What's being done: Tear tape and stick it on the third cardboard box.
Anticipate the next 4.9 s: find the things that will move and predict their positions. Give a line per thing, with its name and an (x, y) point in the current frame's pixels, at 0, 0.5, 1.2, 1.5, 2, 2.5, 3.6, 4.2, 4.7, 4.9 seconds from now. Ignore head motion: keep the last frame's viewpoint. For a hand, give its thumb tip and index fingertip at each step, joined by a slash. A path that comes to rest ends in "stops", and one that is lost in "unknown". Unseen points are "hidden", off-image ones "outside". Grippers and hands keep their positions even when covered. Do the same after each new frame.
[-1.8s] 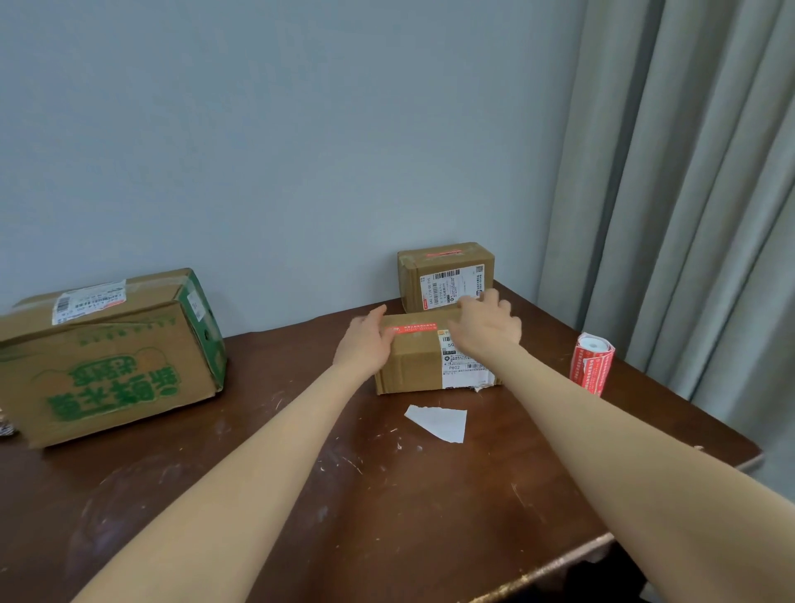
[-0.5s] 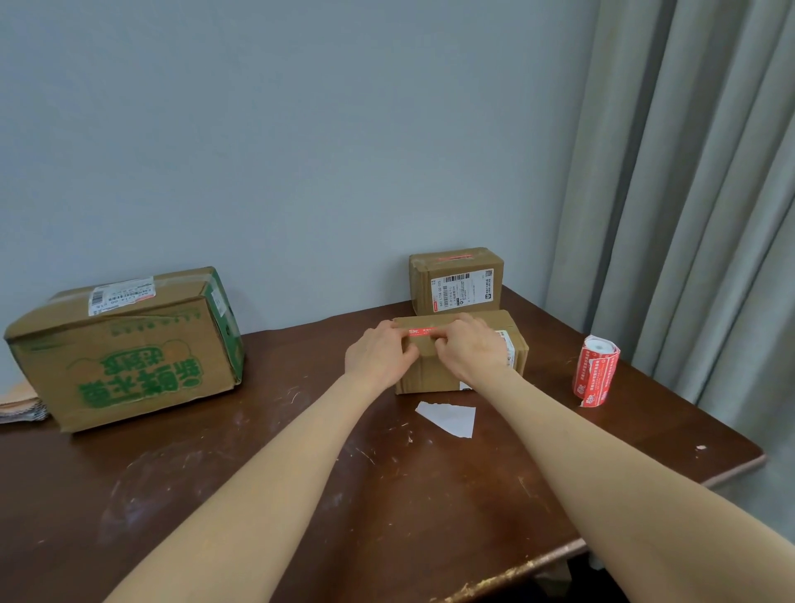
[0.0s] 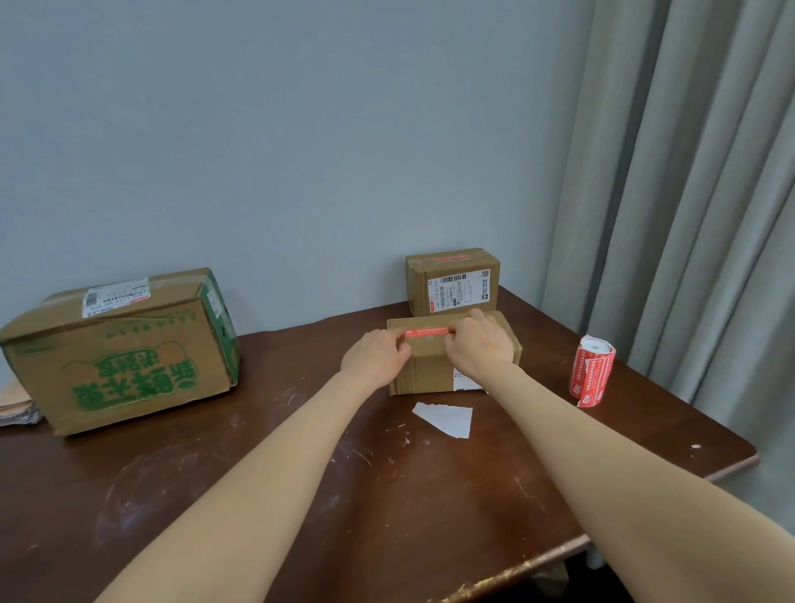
left hand: (403, 339)/(405, 329) (403, 336)/(407, 324) (404, 336)/(403, 316) (408, 339)/(417, 328) (404, 336)/(401, 334) (404, 334)/(400, 313) (404, 340)/(412, 330) (404, 338)/(400, 332) (380, 326)/(383, 329) (366, 331)/(375, 337)
right hand: (454, 329)/(454, 331) (448, 326)/(441, 327) (455, 324)/(447, 328) (451, 330)/(442, 331) (454, 328)/(446, 334) (453, 327)/(446, 317) (457, 333)/(440, 331) (462, 334)/(447, 331) (493, 317)/(501, 304) (491, 322)/(502, 338)

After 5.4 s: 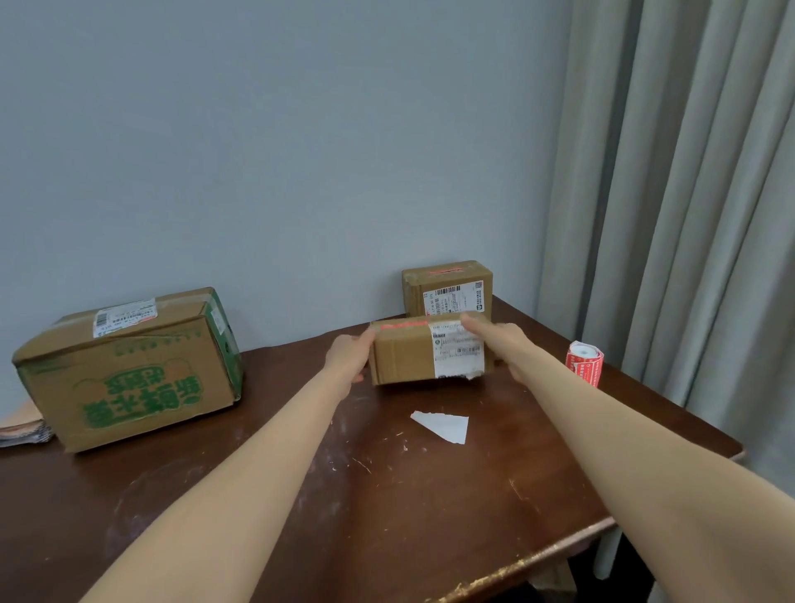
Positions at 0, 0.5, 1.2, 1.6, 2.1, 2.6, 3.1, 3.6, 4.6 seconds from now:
flat small cardboard box with red sticker: (430, 351) (422, 331) (405, 328) (382, 320) (362, 313) (365, 319) stops
white backing paper scrap: (443, 426) (443, 426) (443, 426) (443, 426) (443, 426) (443, 426) (443, 426) (443, 426) (494, 433)
left hand: (375, 325)/(372, 343) (360, 298)/(368, 311) (384, 322)/(342, 301) (337, 299)/(323, 297) (316, 328)/(307, 309) (324, 335)/(324, 318) (339, 333)/(335, 326) (346, 343)/(337, 336) (497, 422)/(500, 411)
right hand: (462, 318)/(477, 329) (470, 307)/(473, 301) (449, 301)/(458, 301) (429, 290)/(434, 303) (409, 331)/(413, 315) (403, 330)/(401, 329) (394, 332)/(397, 327) (384, 337)/(393, 329) (497, 430)/(492, 420)

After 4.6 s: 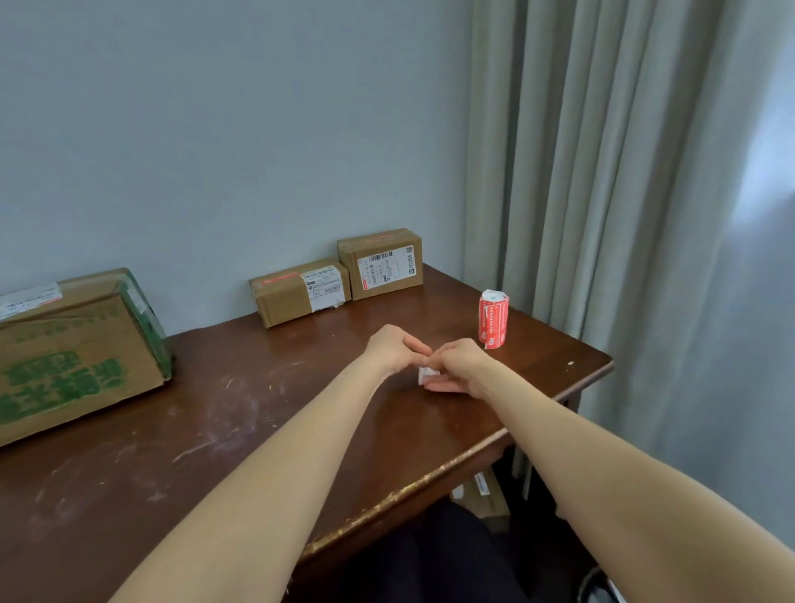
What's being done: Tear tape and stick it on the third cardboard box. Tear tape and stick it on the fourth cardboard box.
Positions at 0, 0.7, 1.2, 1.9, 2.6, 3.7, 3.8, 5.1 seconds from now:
white backing paper scrap: (427, 374) (557, 455) (654, 516) hidden hidden hidden hidden hidden
large cardboard box with green print: (72, 357) (72, 357) (72, 357) (72, 357) (72, 357) (72, 357) (72, 357) (147, 338)
left hand: (429, 364)/(432, 355) (620, 377)/(626, 372) (664, 487)/(651, 468) (643, 508)/(646, 517) (637, 421)/(647, 430) (272, 310)/(271, 331) (231, 306)/(238, 334) (21, 302)/outside
right hand: (429, 371)/(425, 363) (625, 360)/(610, 370) (656, 511)/(654, 517) outside (649, 435)/(656, 439) (302, 312)/(304, 318) (276, 308)/(272, 325) (191, 266)/(210, 285)

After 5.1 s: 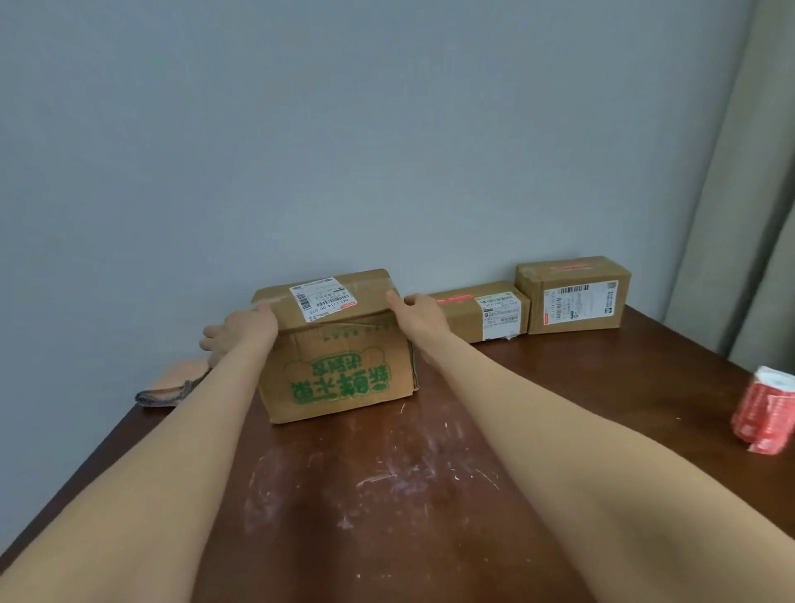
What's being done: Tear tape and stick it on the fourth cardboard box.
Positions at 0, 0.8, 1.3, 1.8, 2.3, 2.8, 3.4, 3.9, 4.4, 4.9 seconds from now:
large cardboard box with green print: (335, 348) (574, 360) (573, 354) (572, 354) (571, 353) (570, 351) (569, 353) (572, 356) (563, 365) (562, 372)
left hand: (253, 305)/(231, 329) (471, 289)/(448, 301) (490, 285)/(452, 294) (502, 277)/(450, 297) (456, 290)/(449, 298) (501, 281)/(460, 288) (460, 296)/(457, 298) (475, 280)/(446, 273) (496, 283)/(482, 309) (518, 289)/(501, 294)
right hand: (389, 288)/(397, 306) (666, 300)/(657, 305) (666, 287)/(655, 302) (663, 287)/(658, 301) (663, 285)/(654, 301) (662, 284)/(651, 302) (664, 289)/(658, 300) (642, 287)/(645, 311) (630, 280)/(653, 295) (608, 297)/(622, 311)

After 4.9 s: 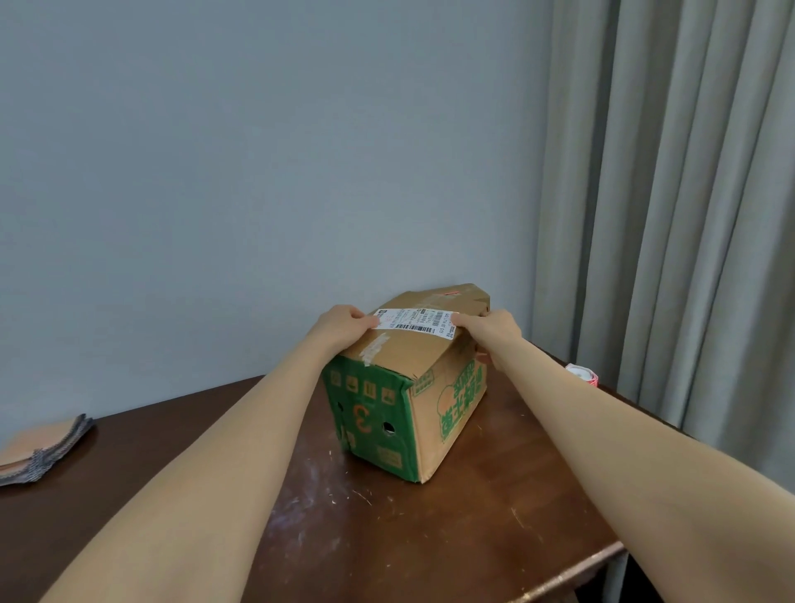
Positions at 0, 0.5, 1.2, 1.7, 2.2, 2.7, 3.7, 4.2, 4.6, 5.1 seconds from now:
large cardboard box with green print: (407, 385) (404, 384) (433, 388) (430, 385) (428, 375) (420, 384) (401, 384) (399, 385) (394, 383) (386, 386)
left hand: (378, 317)/(369, 322) (382, 319)/(364, 326) (382, 340)/(383, 351) (389, 332)/(384, 342) (384, 314)/(352, 316) (367, 328)/(333, 340) (430, 313)/(420, 312) (431, 311)/(434, 312) (458, 305)/(458, 307) (551, 364)/(552, 370)
right hand: (451, 318)/(464, 329) (452, 313)/(465, 329) (446, 330)/(467, 337) (471, 327)/(504, 340) (478, 323)/(507, 329) (483, 316)/(505, 318) (465, 311)/(469, 318) (465, 324)/(475, 319) (490, 318)/(498, 321) (578, 354)/(587, 339)

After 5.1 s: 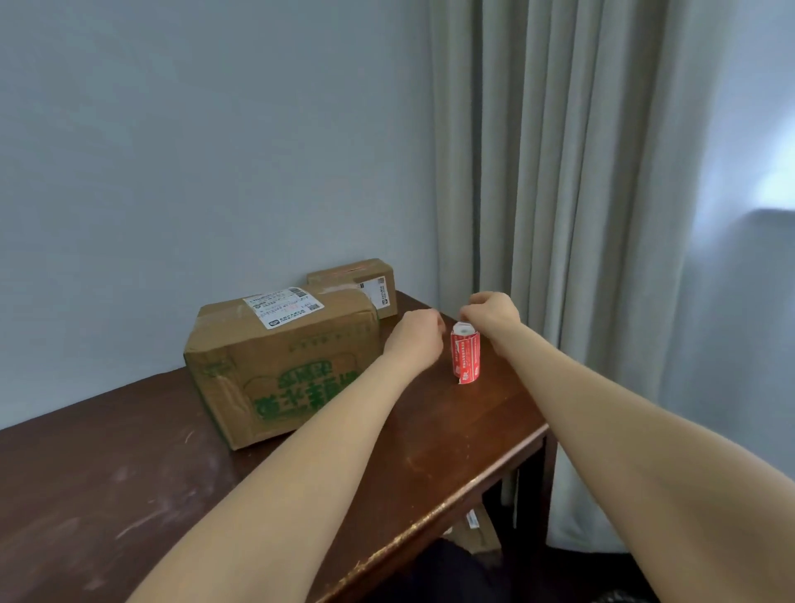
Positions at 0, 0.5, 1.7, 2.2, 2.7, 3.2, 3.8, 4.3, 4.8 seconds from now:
roll of red sticker tape: (466, 353) (469, 354) (461, 362) (461, 367) stops
left hand: (439, 324)/(441, 330) (443, 355)/(439, 348) (434, 341)/(429, 340) (441, 344)/(438, 343) (445, 339)/(441, 338) (445, 335)/(441, 336) (446, 336)/(447, 341) (449, 336)/(449, 347) (449, 348)/(437, 345)
right hand: (463, 313)/(471, 299) (469, 343)/(447, 316) (450, 345)/(450, 329) (449, 351)/(457, 335) (447, 340)/(446, 342) (451, 342)/(451, 344) stops

